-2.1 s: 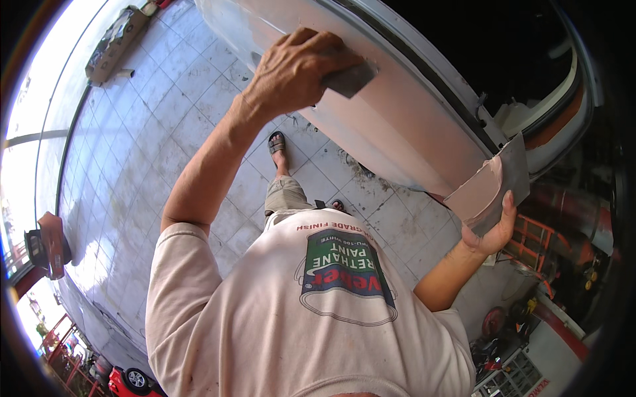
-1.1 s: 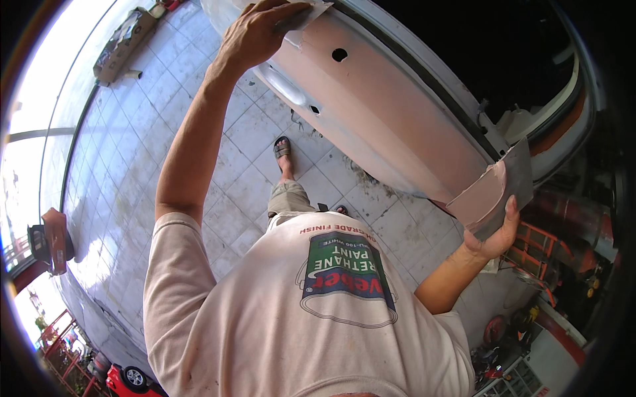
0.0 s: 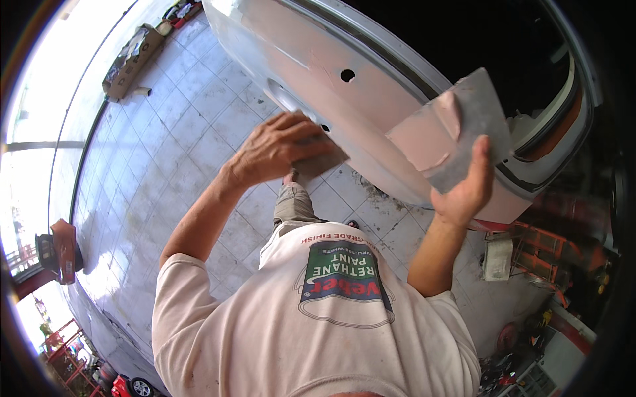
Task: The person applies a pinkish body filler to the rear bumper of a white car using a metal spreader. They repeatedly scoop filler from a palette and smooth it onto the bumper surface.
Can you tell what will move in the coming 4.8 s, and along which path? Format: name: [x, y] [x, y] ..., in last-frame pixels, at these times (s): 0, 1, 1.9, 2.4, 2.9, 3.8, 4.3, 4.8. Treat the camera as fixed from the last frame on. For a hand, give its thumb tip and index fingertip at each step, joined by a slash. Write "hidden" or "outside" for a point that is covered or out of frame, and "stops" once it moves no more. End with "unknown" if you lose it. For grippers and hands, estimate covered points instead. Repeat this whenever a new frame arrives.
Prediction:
small metal spreader: [318, 155] [288, 59] [322, 57] [308, 99] [326, 51] [319, 40] [294, 74] [298, 58]
large metal filler palette: [452, 132] [456, 212] [450, 214] [449, 203] [452, 221] [450, 219] [451, 201] [453, 189]
left hand: [298, 153]/[329, 145] [270, 60]/[296, 42] [304, 57]/[336, 45] [293, 103]/[325, 90] [309, 54]/[331, 36] [302, 47]/[323, 29] [276, 77]/[306, 62] [289, 66]/[314, 46]
right hand: [477, 138]/[465, 117] [449, 234]/[476, 212] [468, 229]/[471, 206] [470, 220]/[471, 195] [473, 240]/[473, 210] [469, 236]/[472, 209] [460, 229]/[478, 200] [475, 204]/[476, 179]

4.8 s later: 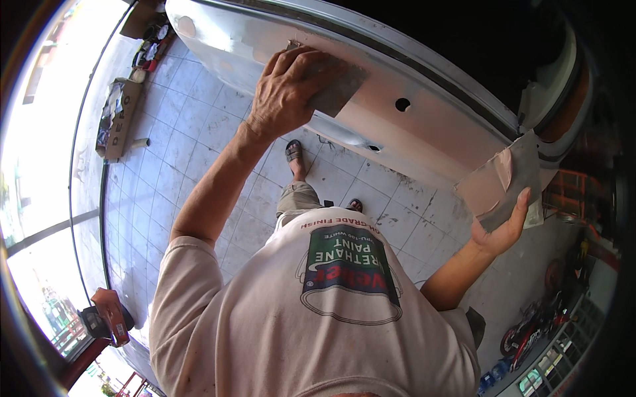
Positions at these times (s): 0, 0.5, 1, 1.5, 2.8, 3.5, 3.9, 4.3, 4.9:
small metal spreader: [330, 81] [286, 45] [351, 112] [356, 160] [275, 39] [348, 73] [352, 113] [326, 65] [343, 133]
large metal filler palette: [501, 182] [497, 175] [494, 181] [407, 123] [480, 154] [490, 169] [491, 174] [495, 176] [493, 168]
left hand: [320, 91]/[347, 67] [267, 58]/[287, 29] [336, 119]/[366, 101] [343, 167]/[383, 148] [257, 47]/[277, 25] [328, 76]/[357, 60] [335, 125]/[368, 102] [301, 72]/[332, 45] [325, 137]/[357, 119]
right hand: [522, 194]/[516, 167] [508, 194]/[527, 165] [518, 192]/[508, 162] [411, 133]/[396, 122] [491, 172]/[499, 149] [498, 192]/[512, 171] [501, 192]/[511, 169] [476, 206]/[516, 183] [487, 193]/[515, 170]

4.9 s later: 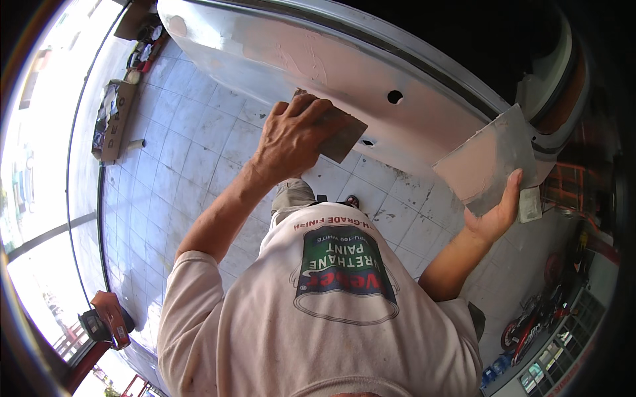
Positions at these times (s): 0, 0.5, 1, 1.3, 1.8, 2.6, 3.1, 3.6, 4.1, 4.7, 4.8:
small metal spreader: [335, 129] [299, 56] [282, 91] [275, 37] [312, 115] [328, 123] [308, 50] [294, 84] [291, 73] [267, 35] [274, 41]
large metal filler palette: [489, 161] [488, 148] [484, 134] [489, 151] [493, 162] [492, 162] [494, 171] [488, 154] [484, 142] [486, 146] [489, 153]
left hand: [317, 133]/[348, 114] [289, 66]/[312, 40] [270, 100]/[292, 71] [256, 46]/[277, 25] [293, 124]/[324, 100] [309, 135]/[340, 113] [287, 59]/[312, 36] [275, 94]/[303, 67] [275, 85]/[299, 58] [250, 46]/[269, 21] [256, 49]/[280, 24]
right hand: [484, 187]/[512, 162] [477, 180]/[507, 155] [503, 153]/[504, 132] [476, 184]/[513, 158] [506, 183]/[511, 163] [508, 186]/[513, 164] [508, 193]/[511, 173] [484, 181]/[511, 158] [479, 173]/[506, 149] [491, 171]/[508, 149] [506, 172]/[509, 149]

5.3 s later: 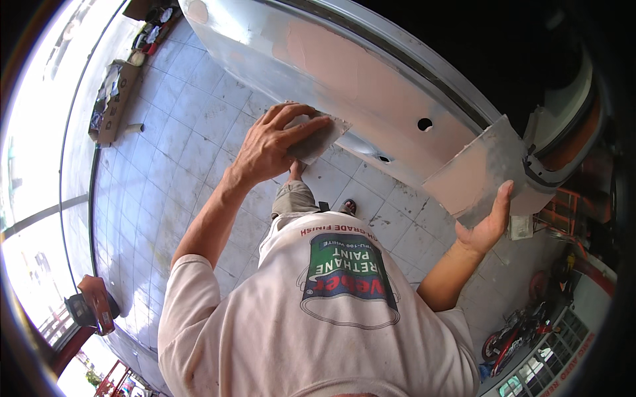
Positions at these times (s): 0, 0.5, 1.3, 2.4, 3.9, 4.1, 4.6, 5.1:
small metal spreader: [318, 137] [307, 140] [283, 53] [303, 118] [315, 117] [359, 188] [237, 11] [296, 152]
large metal filler palette: [478, 173] [444, 185] [471, 162] [448, 181] [468, 184] [409, 150] [479, 175] [481, 219]
left hand: [311, 146]/[329, 115] [293, 153]/[321, 134] [265, 60]/[290, 33] [291, 135]/[319, 116] [294, 126]/[328, 107] [347, 195]/[374, 161] [229, 26]/[238, 8] [293, 163]/[296, 149]
right hand: [497, 187]/[488, 163] [457, 181]/[438, 149] [491, 176]/[471, 143] [466, 188]/[444, 145] [483, 188]/[466, 165] [425, 164]/[409, 142] [500, 189]/[485, 155] [501, 233]/[496, 201]

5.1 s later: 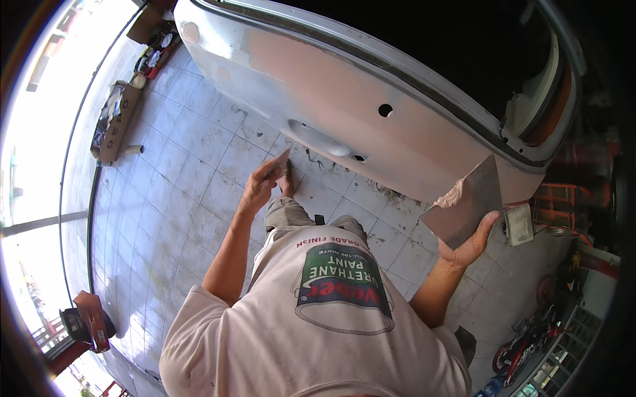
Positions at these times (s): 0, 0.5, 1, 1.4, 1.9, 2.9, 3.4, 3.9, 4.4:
small metal spreader: [280, 161] [282, 159] [324, 64] [315, 138] [312, 200] [420, 324] [469, 328] [531, 311] [526, 269]
large metal filler palette: [464, 203] [461, 221] [469, 254] [463, 262] [403, 214] [467, 300] [486, 318] [533, 253] [549, 251]
left hand: [277, 171]/[280, 158] [283, 180]/[290, 155] [301, 68]/[323, 49] [297, 138]/[316, 123] [309, 218]/[323, 203] [418, 322]/[426, 316] [461, 332]/[474, 328] [525, 316]/[536, 312] [518, 277]/[531, 269]
right hand: [489, 215]/[477, 182] [470, 230]/[467, 206] [477, 263]/[479, 241] [473, 272]/[472, 248] [413, 220]/[395, 207] [475, 300]/[459, 291] [488, 325]/[479, 314] [538, 252]/[529, 253] [555, 252]/[545, 246]

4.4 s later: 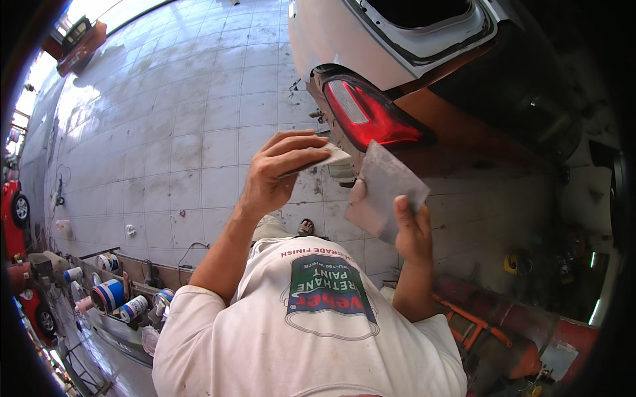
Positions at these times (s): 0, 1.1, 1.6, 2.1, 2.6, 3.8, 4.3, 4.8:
small metal spreader: [324, 158] [337, 157] [244, 97] [265, 37] [290, 9] outside [300, 11] [294, 11]
large metal filler palette: [386, 194] [391, 139] [477, 3] outside outside outside outside outside
left hand: [306, 170]/[330, 158] [333, 179]/[352, 170] [241, 100]/[248, 89] [263, 36]/[266, 36] [290, 6]/[294, 7] outside [301, 9]/[303, 13] [297, 7]/[296, 12]
right hand: [396, 196]/[383, 184] [403, 131]/[400, 124] outside/[469, 4] outside outside outside/[392, 3] outside outside

